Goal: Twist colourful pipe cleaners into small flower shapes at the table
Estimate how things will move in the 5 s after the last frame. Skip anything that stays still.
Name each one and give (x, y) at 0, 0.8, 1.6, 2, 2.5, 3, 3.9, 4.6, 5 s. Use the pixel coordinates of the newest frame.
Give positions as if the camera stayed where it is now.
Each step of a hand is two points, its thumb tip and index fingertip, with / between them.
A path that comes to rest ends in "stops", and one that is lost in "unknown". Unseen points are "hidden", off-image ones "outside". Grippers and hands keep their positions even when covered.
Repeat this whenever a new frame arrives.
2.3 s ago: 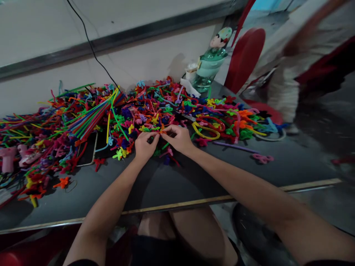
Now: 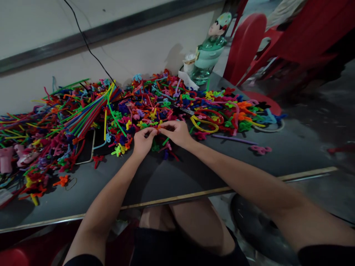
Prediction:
orange pipe cleaner flower: (159, 128) (159, 128) (161, 124) (160, 129) (161, 127) (197, 97) hidden hidden hidden
long green pipe cleaner: (113, 114) (113, 114) (113, 114) (113, 114) (113, 114) (113, 114) (113, 114) (116, 112) (113, 37)
left hand: (157, 129)/(157, 132) (157, 129)/(158, 132) (157, 129)/(157, 125) (161, 133)/(158, 131) (164, 136)/(159, 124) (153, 130)/(156, 127) (156, 134)/(159, 133) (151, 132)/(154, 132) (146, 128)/(150, 127)
right hand: (158, 129)/(158, 128) (157, 132)/(158, 130) (160, 129)/(162, 132) (159, 134)/(161, 136) (161, 128)/(163, 131) (193, 97)/(192, 101) (186, 107)/(179, 100) (119, 120)/(122, 124) (110, 33)/(110, 33)

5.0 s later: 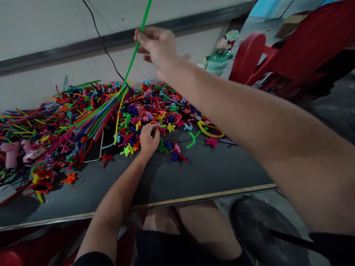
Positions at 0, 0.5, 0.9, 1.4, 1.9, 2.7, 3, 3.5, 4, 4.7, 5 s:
long green pipe cleaner: (138, 43) (162, 21) (213, 119) (225, 121) (254, 95) (215, 132) (219, 128) stops
short bent green pipe cleaner: (193, 140) (193, 140) (193, 140) (197, 108) (201, 88) hidden hidden hidden hidden hidden hidden
left hand: (156, 130)/(160, 128) (169, 135)/(171, 133) (170, 135)/(169, 127) (170, 136)/(171, 135) (168, 133)/(169, 131) (157, 126)/(158, 120) (151, 125)/(152, 122) (155, 128)/(157, 126) (165, 129)/(162, 125) (166, 129)/(164, 128) (167, 134)/(166, 135)
right hand: (136, 38)/(134, 39) (181, 18)/(165, 25) (180, 120)/(177, 120) (188, 115)/(190, 121) (190, 99)/(199, 93) (188, 117)/(184, 120) (181, 124)/(177, 121) (173, 138)/(169, 138) (177, 126)/(172, 126) (173, 128)/(169, 128) (172, 137)/(163, 132)

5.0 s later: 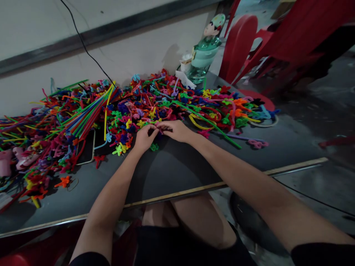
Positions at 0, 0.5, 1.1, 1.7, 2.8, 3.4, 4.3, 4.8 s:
long green pipe cleaner: (206, 120) (206, 120) (206, 120) (206, 120) (207, 122) (203, 129) (190, 134) (189, 137)
left hand: (158, 130)/(157, 132) (144, 121)/(149, 122) (148, 125)/(148, 119) (139, 127)/(136, 112) (158, 131)/(159, 122) (158, 128)/(160, 122) (160, 130)/(161, 125) (155, 126)/(154, 122)
right hand: (163, 133)/(154, 128) (166, 121)/(163, 114) (168, 119)/(165, 110) (163, 127)/(160, 122) (184, 107)/(182, 106) (161, 130)/(157, 126) (160, 122)/(159, 124) (160, 124)/(158, 124)

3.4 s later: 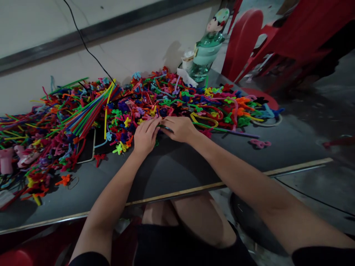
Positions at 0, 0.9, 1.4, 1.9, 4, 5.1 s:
long green pipe cleaner: (204, 129) (191, 133) (190, 136) (190, 135) stops
right hand: (161, 129)/(157, 125) (160, 121)/(159, 123) (160, 123)/(158, 123) (160, 119)/(159, 120) (161, 121)/(160, 123) (160, 126)/(157, 127)

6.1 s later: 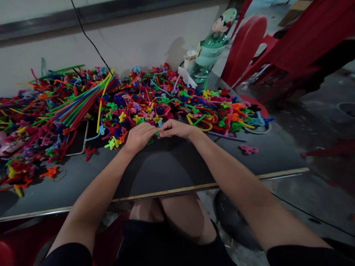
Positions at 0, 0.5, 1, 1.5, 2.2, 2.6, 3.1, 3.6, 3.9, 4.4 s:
left hand: (154, 133)/(160, 130) (157, 140)/(156, 143) (152, 130)/(151, 133) (154, 137)/(155, 137) (151, 128)/(150, 132) (153, 126)/(151, 129) (154, 126)/(153, 126) (152, 125)/(153, 124) (151, 125)/(152, 125) (103, 115)/(87, 111)
right hand: (159, 138)/(158, 139) (161, 142)/(162, 142) (156, 132)/(155, 133) (157, 140)/(158, 141) (153, 131)/(155, 135) (151, 129)/(156, 134) (152, 127)/(156, 132) (154, 125)/(156, 129) (154, 126)/(155, 130) (157, 124)/(157, 127)

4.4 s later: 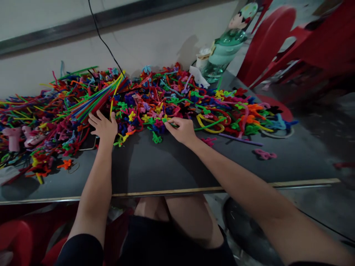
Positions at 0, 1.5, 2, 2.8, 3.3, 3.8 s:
long green pipe cleaner: (196, 130) (196, 129) (194, 129) (178, 123) (172, 118) (168, 122)
left hand: (114, 113)/(100, 109) (166, 119)/(167, 120) (162, 121)/(162, 121) (152, 118)/(153, 120) (159, 121)/(159, 123) (162, 123)/(162, 124)
right hand: (166, 123)/(166, 126) (168, 121)/(168, 124) (165, 124)/(162, 125) (167, 123)/(163, 120) (171, 118)/(168, 119) (166, 122)/(163, 123)

